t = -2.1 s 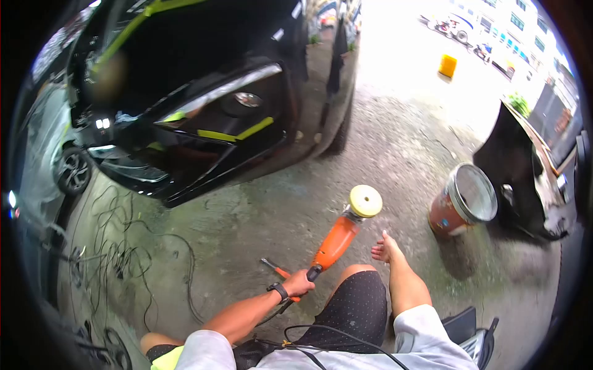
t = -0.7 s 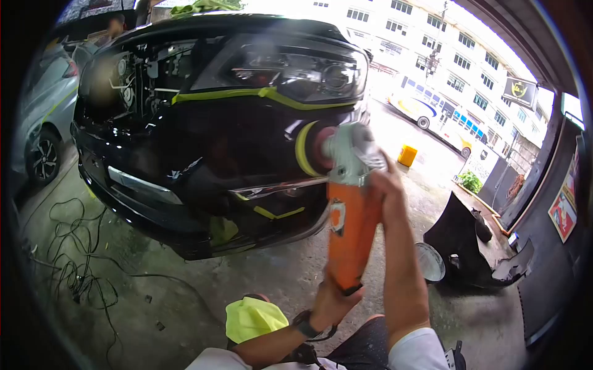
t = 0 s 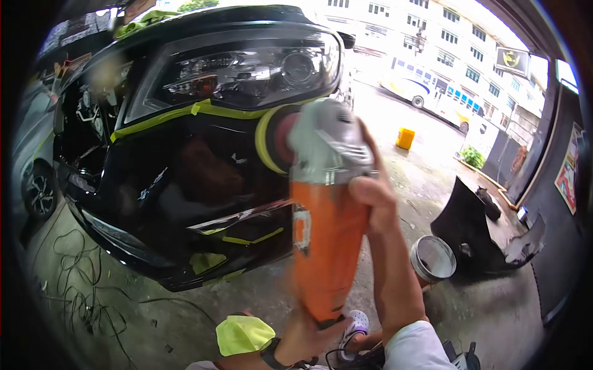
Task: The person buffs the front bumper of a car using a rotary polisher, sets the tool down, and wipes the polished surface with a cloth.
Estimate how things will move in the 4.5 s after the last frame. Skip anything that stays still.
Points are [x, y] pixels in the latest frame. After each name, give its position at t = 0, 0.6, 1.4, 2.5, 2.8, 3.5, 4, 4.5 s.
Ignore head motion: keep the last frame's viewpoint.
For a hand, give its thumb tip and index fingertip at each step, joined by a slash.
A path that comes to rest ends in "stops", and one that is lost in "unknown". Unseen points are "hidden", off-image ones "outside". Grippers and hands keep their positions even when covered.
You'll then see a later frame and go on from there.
orange rotary polisher: [326, 211] [382, 179] [309, 225] [260, 272] [210, 292] [295, 270] [220, 290] [320, 265]
left hand: [348, 320]/[324, 295] [396, 266]/[353, 237] [345, 322]/[307, 289] [297, 345]/[277, 323] [278, 348]/[272, 348] [302, 334]/[279, 309] [267, 340]/[260, 330] [320, 333]/[292, 307]
right hand: [357, 178]/[351, 123] [409, 137]/[392, 127] [322, 184]/[324, 114] [238, 282]/[267, 180] [191, 314]/[200, 213] [301, 287]/[332, 204] [207, 320]/[216, 241] [340, 264]/[359, 202]

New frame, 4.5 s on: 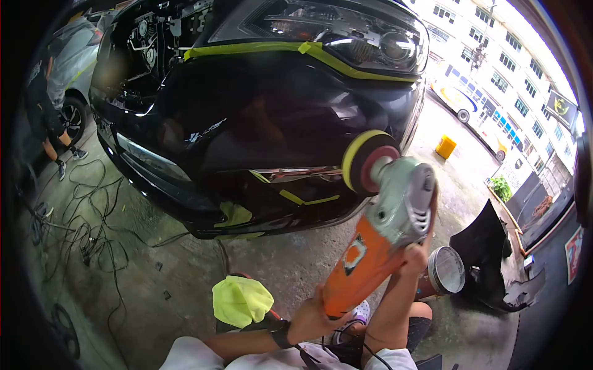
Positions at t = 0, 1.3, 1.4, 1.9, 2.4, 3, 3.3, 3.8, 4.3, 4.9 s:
orange rotary polisher: [378, 240] [399, 223] [379, 222] [416, 195] [449, 167] [456, 134] [457, 138] [451, 129] [450, 133] [446, 139]
left hand: [350, 312]/[330, 279] [375, 323]/[346, 285] [358, 327]/[335, 289] [389, 297]/[368, 266] [450, 234]/[421, 205] [461, 180]/[444, 168] [466, 179]/[453, 170] [456, 170]/[434, 155] [455, 177]/[433, 161] [448, 176]/[428, 159]
right hand: [410, 241]/[429, 188] [442, 200]/[445, 153] [421, 201]/[432, 140] [464, 171]/[447, 124] [473, 139]/[458, 119] [475, 102]/[461, 95] [474, 103]/[459, 97] [471, 103]/[457, 93] [465, 109]/[453, 101] [461, 121]/[444, 108]

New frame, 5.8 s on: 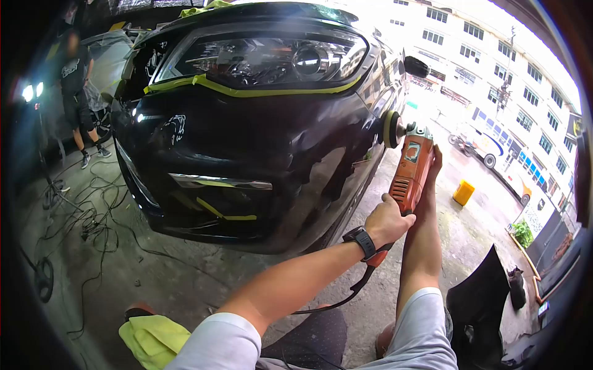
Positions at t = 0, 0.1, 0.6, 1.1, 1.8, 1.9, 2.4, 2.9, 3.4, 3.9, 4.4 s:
orange rotary polisher: [412, 169] [411, 171] [405, 160] [404, 159] [392, 162] [392, 167] [389, 164] [389, 161] [404, 140] [394, 169] [375, 226]
left hand: [411, 214]/[386, 201] [408, 217]/[383, 203] [408, 215]/[397, 210] [403, 215]/[394, 217] [386, 227]/[364, 207] [387, 228]/[368, 211] [385, 229]/[366, 211] [381, 229]/[363, 211] [398, 194]/[371, 181] [376, 235]/[349, 208] [348, 290]/[330, 260]
right hand: [436, 143]/[421, 135] [434, 143]/[421, 135] [430, 113]/[417, 114] [429, 112]/[416, 113] [429, 118]/[414, 115] [426, 120]/[411, 117] [425, 115]/[407, 111] [427, 118]/[408, 114] [434, 106]/[417, 101] [430, 138]/[413, 129] [420, 196]/[408, 179]

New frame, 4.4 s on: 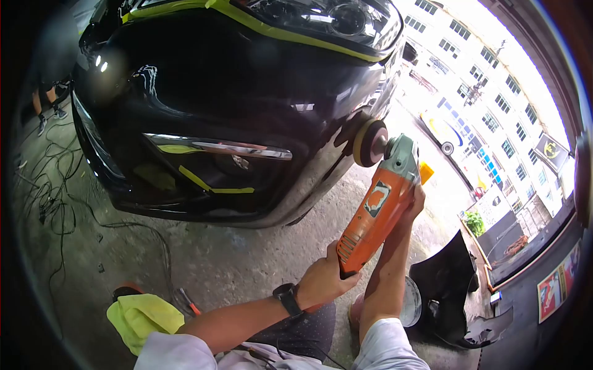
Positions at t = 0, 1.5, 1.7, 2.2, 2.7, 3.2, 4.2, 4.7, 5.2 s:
orange rotary polisher: [380, 205] [385, 190] [381, 196] [374, 206] [365, 216] [343, 241] [368, 210] [400, 167] [391, 185]
left hand: [359, 272]/[335, 239] [362, 262]/[342, 231] [354, 266]/[336, 236] [344, 272]/[328, 244] [334, 280]/[318, 250] [310, 298]/[289, 266] [337, 280]/[311, 244] [374, 244]/[347, 207] [364, 262]/[335, 226]
right hand: [421, 181]/[410, 162] [424, 160]/[423, 141] [420, 167]/[421, 147] [413, 181]/[414, 160] [410, 192]/[409, 167] [388, 232]/[374, 184] [414, 192]/[394, 164] [433, 140]/[419, 131] [431, 164]/[417, 156]

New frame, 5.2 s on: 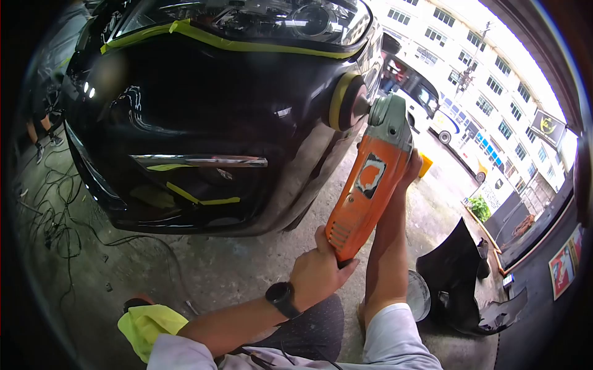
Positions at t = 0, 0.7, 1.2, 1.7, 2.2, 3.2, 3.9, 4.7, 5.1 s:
orange rotary polisher: [375, 180] [385, 161] [374, 183] [385, 153] [379, 168] [369, 193] [364, 200] [346, 219] [328, 234]
left hand: [354, 261]/[321, 227] [369, 240]/[341, 213] [355, 263]/[323, 229] [371, 231]/[340, 202] [361, 249]/[332, 220] [345, 269]/[313, 235] [337, 278]/[306, 242] [321, 290]/[290, 259] [308, 298]/[281, 267]
right hand: [416, 154]/[400, 147] [419, 125]/[404, 118] [414, 148]/[399, 139] [421, 122]/[404, 112] [416, 135]/[401, 129] [410, 157]/[394, 152] [411, 169]/[388, 151] [398, 196]/[368, 161] [377, 223]/[372, 167]

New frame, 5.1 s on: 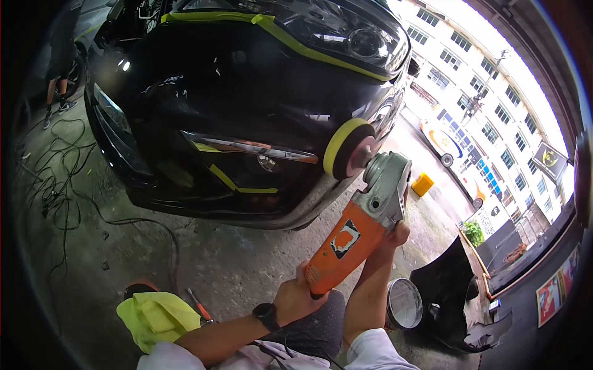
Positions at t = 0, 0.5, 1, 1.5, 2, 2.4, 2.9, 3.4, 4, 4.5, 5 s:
orange rotary polisher: [357, 229] [358, 219] [394, 190] [410, 169] [402, 187] [405, 195] [403, 188] [390, 189] [376, 185] [360, 184] [349, 185]
left hand: [328, 290]/[307, 258] [341, 306]/[323, 270] [375, 277]/[345, 244] [393, 240]/[369, 212] [378, 260]/[353, 229] [383, 282]/[355, 248] [384, 285]/[354, 251] [369, 298]/[338, 265] [358, 304]/[331, 263] [345, 310]/[318, 267] [335, 310]/[307, 264]
right hand: [404, 221]/[398, 177] [401, 202]/[400, 140] [438, 162]/[425, 134] [443, 144]/[421, 127] [436, 161]/[415, 144] [447, 159]/[427, 151] [450, 147]/[433, 134] [439, 144]/[429, 131] [438, 123]/[419, 134] [427, 117]/[398, 105] [391, 119]/[404, 90]

